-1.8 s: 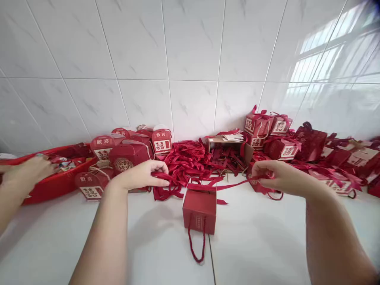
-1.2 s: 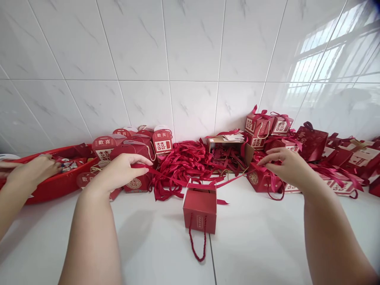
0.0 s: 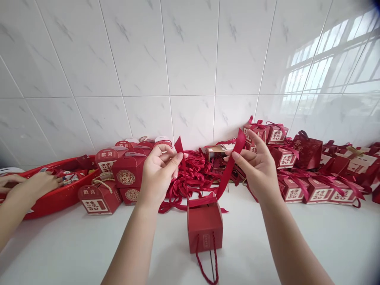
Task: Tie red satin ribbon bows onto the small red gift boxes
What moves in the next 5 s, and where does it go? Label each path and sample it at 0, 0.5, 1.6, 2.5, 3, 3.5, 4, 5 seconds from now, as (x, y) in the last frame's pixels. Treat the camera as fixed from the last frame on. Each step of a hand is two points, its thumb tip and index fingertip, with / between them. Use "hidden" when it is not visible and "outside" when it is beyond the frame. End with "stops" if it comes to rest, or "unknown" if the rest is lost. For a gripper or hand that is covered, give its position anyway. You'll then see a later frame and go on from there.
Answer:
small red gift box with red cord handles: (205, 226) (205, 223) (194, 247) (190, 250) (191, 250) (192, 250) (197, 239) (198, 234)
red satin ribbon: (203, 201) (203, 200) (193, 219) (189, 221) (191, 220) (192, 220) (196, 211) (196, 204)
left hand: (184, 154)/(173, 154) (185, 155)/(179, 151) (170, 157)/(164, 155) (173, 162)/(160, 162) (171, 162)/(158, 140) (168, 158)/(156, 149) (160, 152)/(146, 148) (201, 179)/(193, 158)
right hand: (234, 153)/(246, 131) (231, 151)/(230, 148) (228, 161)/(227, 159) (223, 165)/(222, 163) (223, 164)/(222, 162) (223, 162)/(221, 162) (233, 155)/(234, 154) (202, 174)/(202, 185)

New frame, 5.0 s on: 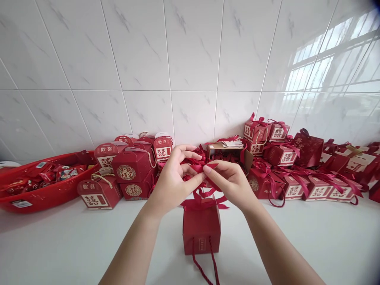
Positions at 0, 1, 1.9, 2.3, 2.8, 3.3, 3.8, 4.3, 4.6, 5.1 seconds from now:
small red gift box with red cord handles: (201, 228) (200, 242) (207, 231) (207, 235) (204, 240) (206, 237) (206, 238) (208, 237) (217, 244) (216, 242)
red satin ribbon: (199, 198) (199, 205) (205, 211) (205, 214) (202, 220) (205, 220) (206, 219) (207, 218) (215, 221) (218, 210)
left hand: (205, 173)/(196, 153) (174, 185)/(176, 173) (148, 232)/(163, 232) (186, 213)/(184, 211) (197, 220)/(185, 205) (201, 221)/(199, 212) (200, 221)/(197, 217) (199, 222)/(190, 229) (202, 223)/(194, 217) (203, 203)/(201, 198)
right hand: (206, 168)/(205, 180) (210, 180)/(200, 175) (259, 222)/(258, 224) (223, 197)/(226, 197) (211, 246)/(208, 211) (220, 237)/(224, 218) (221, 216)/(231, 223) (224, 218)/(236, 224) (232, 213)/(236, 222) (228, 216)/(227, 222)

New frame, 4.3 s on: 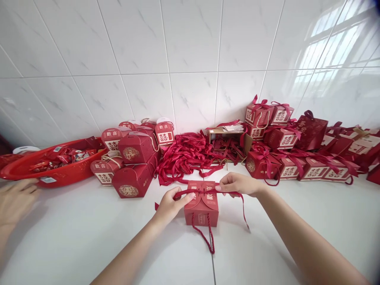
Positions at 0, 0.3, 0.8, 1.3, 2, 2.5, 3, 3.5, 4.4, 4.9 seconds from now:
small red gift box with red cord handles: (202, 205) (208, 208) (207, 207) (207, 208) (209, 212) (207, 210) (205, 211) (201, 215) (200, 221) (203, 224)
red satin ribbon: (202, 191) (207, 191) (210, 183) (204, 184) (200, 186) (205, 182) (199, 187) (198, 192) (203, 197) (204, 201)
left hand: (194, 194)/(187, 199) (197, 193)/(189, 189) (198, 178)/(195, 173) (192, 182)/(187, 182) (209, 171)/(207, 184) (202, 186)/(200, 185) (195, 192)/(197, 191) (194, 189)/(193, 190) (198, 197)/(198, 200) (198, 201)/(197, 204)
right hand: (216, 190)/(227, 196) (221, 183)/(225, 192) (218, 186)/(218, 192) (207, 182)/(207, 189) (204, 190)/(201, 196) (204, 186)/(210, 198) (203, 190)/(199, 188) (199, 189)/(201, 200) (209, 195)/(208, 195) (216, 200)/(210, 193)

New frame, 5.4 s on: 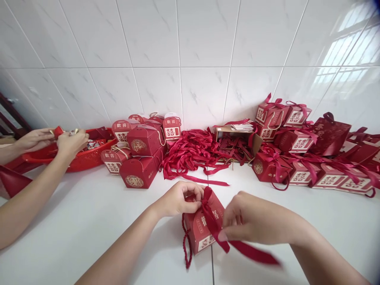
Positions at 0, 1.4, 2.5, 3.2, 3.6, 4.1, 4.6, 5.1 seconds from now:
left hand: (199, 207)/(197, 205) (195, 205)/(201, 202) (201, 211)/(191, 203) (210, 195)/(204, 199) (207, 195)/(203, 198) (207, 201)/(188, 206) (206, 204)/(193, 209) (198, 190)/(193, 202)
right hand: (221, 225)/(239, 233) (213, 204)/(197, 215) (218, 204)/(199, 216) (214, 193)/(215, 190) (216, 193)/(218, 188) (218, 194)/(222, 188) (223, 191)/(230, 191) (220, 195)/(214, 198)

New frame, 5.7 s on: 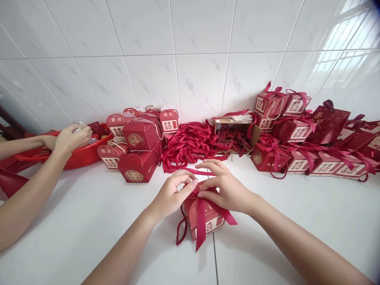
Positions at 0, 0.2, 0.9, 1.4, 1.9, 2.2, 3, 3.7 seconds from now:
small red gift box with red cord handles: (204, 215) (204, 214) (202, 214) (209, 214) (306, 181) (328, 171) (257, 142) (231, 153)
red satin ribbon: (200, 196) (200, 195) (202, 197) (214, 195) (316, 166) (332, 157) (261, 130) (232, 141)
left hand: (196, 180)/(196, 193) (195, 180)/(194, 194) (173, 165)/(181, 162) (174, 165)/(177, 165) (185, 170)/(185, 170) (186, 171)/(185, 170) (187, 174)/(186, 172) (175, 174)/(174, 173)
right hand: (200, 193)/(199, 196) (200, 193)/(199, 195) (209, 179)/(207, 180) (214, 191)/(216, 193) (310, 162)/(312, 162) (329, 151)/(329, 152) (256, 127)/(258, 127) (231, 138)/(232, 139)

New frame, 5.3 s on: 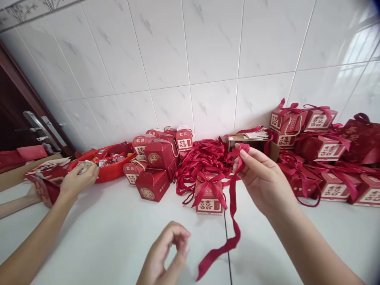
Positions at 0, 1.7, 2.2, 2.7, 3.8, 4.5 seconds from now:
red satin ribbon: (234, 222) (253, 176) (264, 193) (283, 222) (252, 276) (243, 278)
small red gift box with rounded flaps: (184, 140) (184, 140) (187, 136) (178, 206) (172, 249) (165, 239)
left hand: (187, 239)/(188, 242) (185, 172)/(186, 177) (189, 132)/(186, 133) (166, 209)/(166, 216) (171, 280)/(181, 266) (175, 255)/(180, 236)

